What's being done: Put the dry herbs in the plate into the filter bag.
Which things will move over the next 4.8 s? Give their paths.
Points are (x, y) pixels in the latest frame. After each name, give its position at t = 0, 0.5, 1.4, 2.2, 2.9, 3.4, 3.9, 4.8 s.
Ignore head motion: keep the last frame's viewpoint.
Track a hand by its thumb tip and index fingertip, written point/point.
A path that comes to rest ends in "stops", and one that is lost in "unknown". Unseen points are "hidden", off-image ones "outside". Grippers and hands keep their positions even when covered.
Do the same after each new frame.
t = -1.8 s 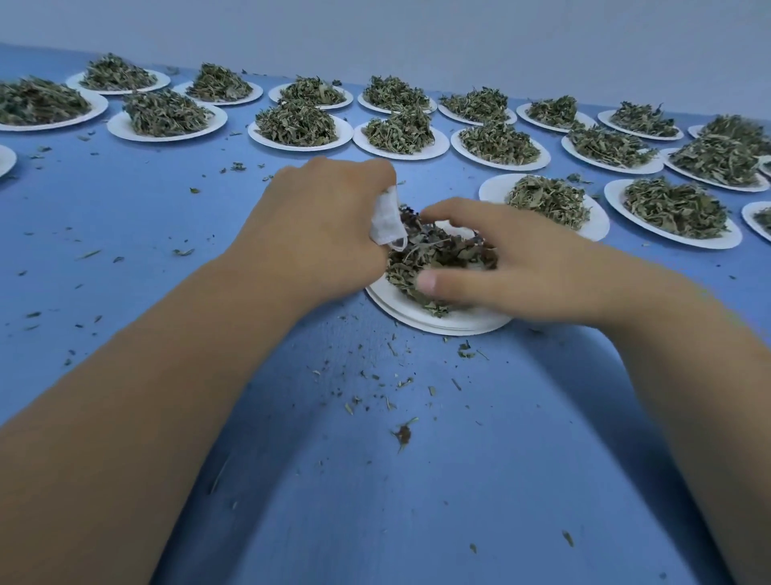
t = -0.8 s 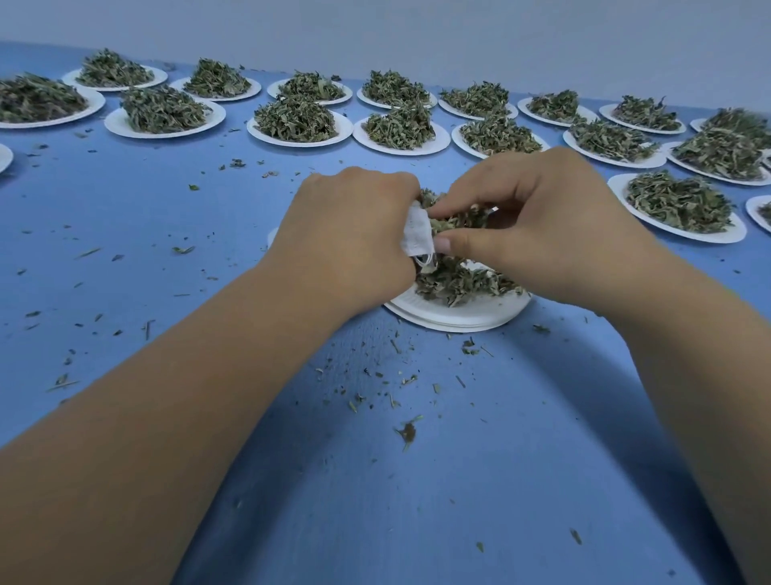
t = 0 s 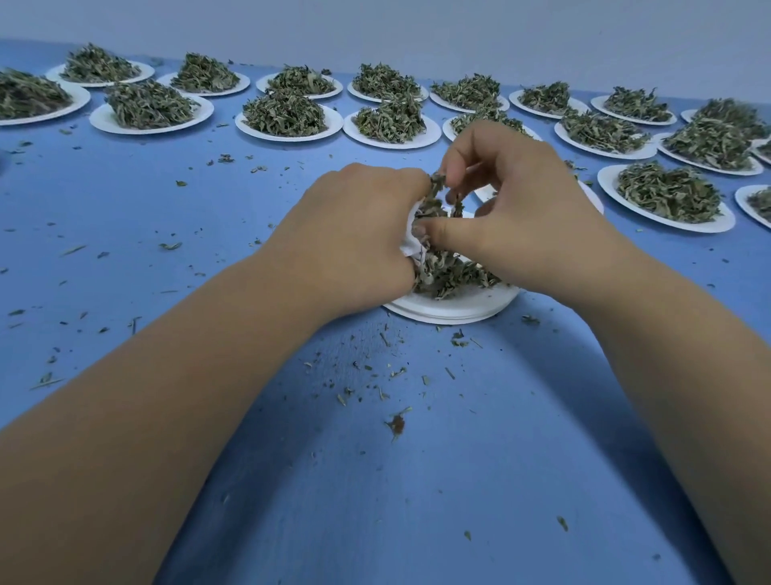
white drawstring filter bag: (410, 232) (396, 225) (378, 207) (374, 213) (374, 211) (393, 229) (396, 228) (379, 208)
pile of dry herbs: (446, 256) (426, 261) (423, 251) (425, 253) (431, 255) (440, 269) (440, 270) (427, 263)
left hand: (391, 241)/(402, 217) (380, 236)/(391, 212) (375, 221)/(395, 163) (392, 251)/(379, 184) (361, 233)/(351, 208) (393, 249)/(385, 233) (387, 246)/(377, 230) (370, 228)/(381, 204)
right hand: (416, 230)/(444, 193) (423, 248)/(398, 223) (442, 222)/(411, 187) (420, 222)/(419, 200) (416, 203)/(415, 180) (416, 227)/(422, 221) (425, 230)/(411, 210) (441, 207)/(402, 193)

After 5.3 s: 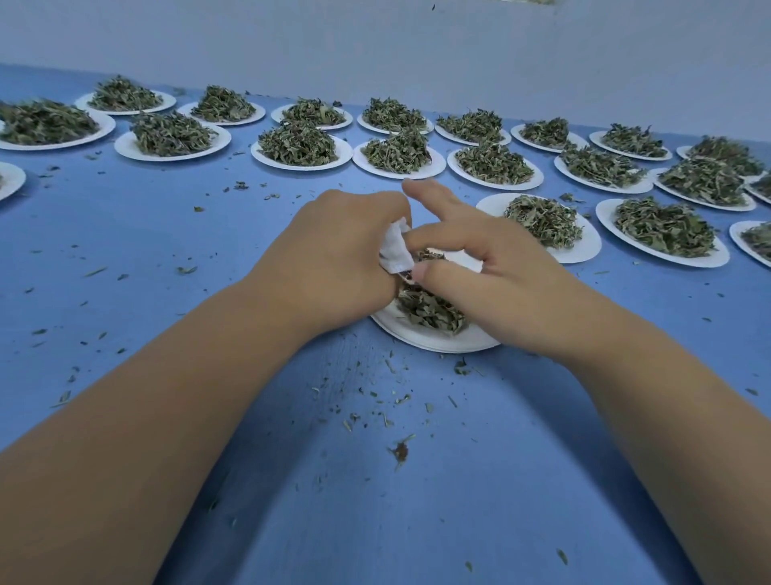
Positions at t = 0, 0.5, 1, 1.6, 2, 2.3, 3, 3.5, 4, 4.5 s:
white drawstring filter bag: (394, 247) (392, 245) (388, 240) (347, 238) (329, 195) (342, 216) (362, 241) (393, 250) stops
pile of dry herbs: (430, 302) (430, 302) (430, 302) (420, 281) (410, 285) (415, 285) (457, 241) (442, 247) (431, 263) (445, 309)
left hand: (391, 265)/(401, 243) (392, 263)/(396, 245) (396, 256)/(405, 240) (379, 271)/(358, 242) (343, 214)/(325, 185) (315, 239)/(317, 226) (319, 254)/(337, 236) (349, 253)/(365, 236) (345, 256)/(355, 244) (357, 262)/(372, 234)
right hand: (410, 270)/(383, 279) (427, 258)/(388, 241) (418, 286)/(388, 282) (403, 292)/(389, 266) (386, 303)/(378, 248) (386, 292)/(378, 273) (417, 238)/(417, 239) (404, 255)/(428, 239) (421, 264)/(402, 238) (402, 261)/(405, 248)

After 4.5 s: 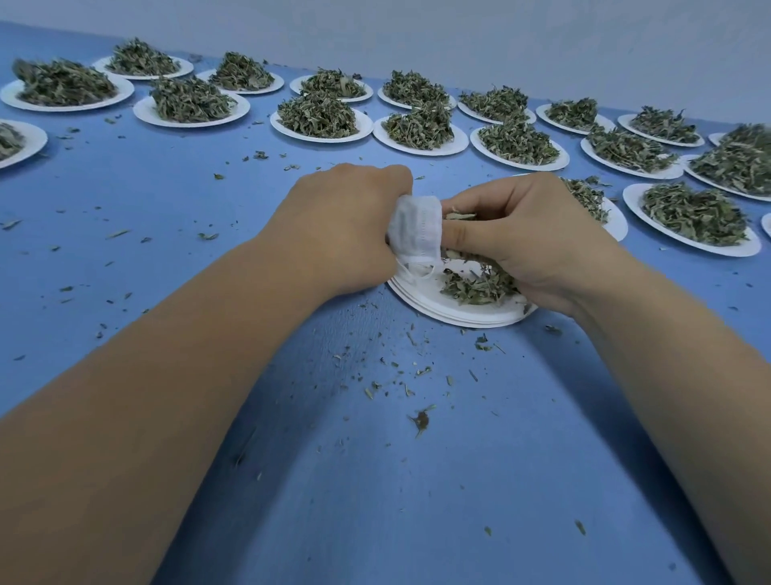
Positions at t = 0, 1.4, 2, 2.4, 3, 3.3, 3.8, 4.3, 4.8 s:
white drawstring filter bag: (412, 228) (419, 222) (445, 226) (451, 232) (453, 225) (426, 197) (390, 157) (400, 170) (409, 187)
pile of dry herbs: (476, 280) (478, 287) (478, 287) (478, 287) (478, 287) (478, 287) (478, 287) (437, 259) (442, 263)
left hand: (379, 234)/(395, 207) (398, 238)/(403, 212) (424, 235)/(457, 208) (460, 234)/(471, 209) (446, 230)/(477, 198) (445, 222)/(443, 179) (412, 187)/(386, 139) (416, 200)/(392, 160) (405, 211)/(392, 185)
right hand: (429, 233)/(431, 220) (443, 238)/(444, 215) (443, 227)/(431, 186) (441, 233)/(416, 182) (456, 231)/(433, 189) (434, 190)/(434, 159) (488, 166)/(470, 153) (420, 266)/(415, 231) (409, 265)/(410, 239)

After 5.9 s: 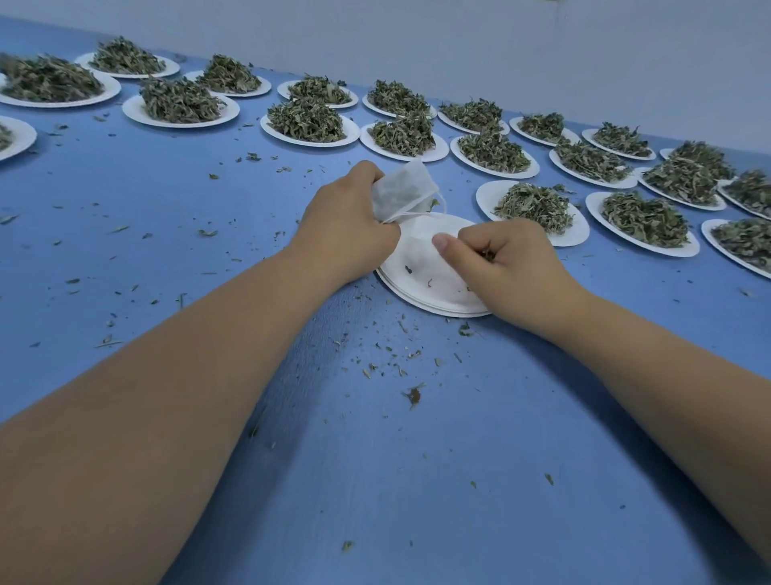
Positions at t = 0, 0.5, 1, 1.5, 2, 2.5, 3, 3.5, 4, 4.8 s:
white drawstring filter bag: (400, 194) (414, 181) (411, 178) (415, 189) (409, 192) (382, 158) (386, 157) (429, 206) (414, 195) (411, 201)
pile of dry herbs: (485, 255) (477, 132) (446, 133) (430, 130) (411, 127) (390, 123) (396, 139) (454, 208) (439, 192) (437, 196)
left hand: (392, 217)/(383, 189) (429, 206)/(408, 180) (429, 201)/(400, 191) (437, 212)/(410, 187) (434, 216)/(413, 200) (430, 174)/(385, 164) (408, 176)/(391, 154) (433, 227)/(437, 195) (436, 219)/(420, 188) (437, 228)/(413, 204)
right hand: (440, 236)/(493, 273) (503, 72)/(491, 103) (451, 113)/(429, 100) (419, 71)/(381, 119) (380, 73)/(387, 147) (436, 114)/(389, 127) (454, 117)/(410, 129) (535, 274)/(511, 276) (515, 299)/(527, 281) (553, 274)/(543, 263)

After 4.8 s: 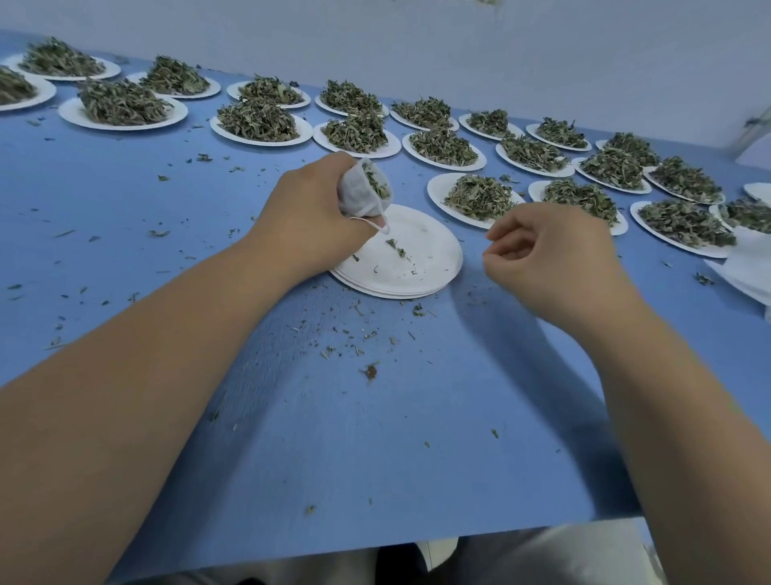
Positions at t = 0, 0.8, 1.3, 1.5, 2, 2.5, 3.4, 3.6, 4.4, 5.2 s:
white drawstring filter bag: (360, 192) (362, 199) (327, 167) (323, 178) (329, 176) (331, 177) (322, 173) (318, 167) (331, 184) (274, 168)
left hand: (387, 217)/(361, 195) (372, 213)/(352, 200) (318, 162)/(324, 169) (327, 194)/(322, 170) (341, 200)/(321, 170) (342, 188)/(326, 176) (312, 179)/(334, 183) (353, 197)/(321, 185) (346, 196)/(314, 194) (300, 89)/(281, 94)
right hand: (494, 254)/(485, 244) (379, 169)/(356, 147) (401, 193)/(386, 182) (409, 251)/(378, 246) (386, 168)/(385, 158) (375, 171)/(348, 152) (359, 257)/(347, 253) (363, 258)/(354, 262) (343, 180)/(337, 181) (238, 206)/(260, 119)

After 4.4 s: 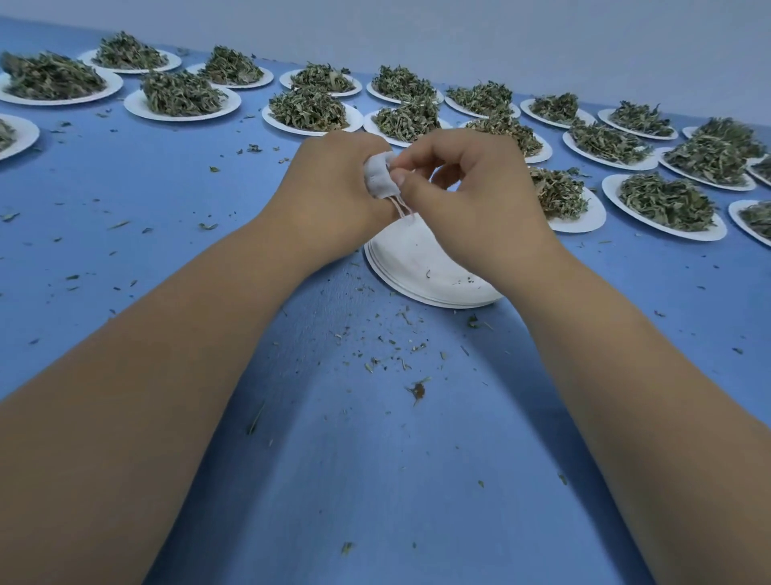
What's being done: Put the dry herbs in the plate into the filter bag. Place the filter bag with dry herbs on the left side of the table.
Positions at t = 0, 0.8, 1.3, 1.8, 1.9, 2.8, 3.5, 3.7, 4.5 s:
white drawstring filter bag: (381, 176) (322, 159) (129, 144) outside outside outside stops
white paper plate of dry herbs: (6, 136) (6, 136) (6, 136) (6, 136) (6, 136) outside outside (72, 131) (451, 243)
left hand: (399, 191)/(365, 189) (356, 70)/(335, 77) outside/(25, 42) outside outside outside outside outside (362, 228)/(378, 202)
right hand: (397, 174)/(391, 175) (284, 202)/(311, 106) outside/(4, 74) outside outside outside (106, 108)/(122, 114) (193, 100)/(173, 113) (539, 215)/(522, 216)

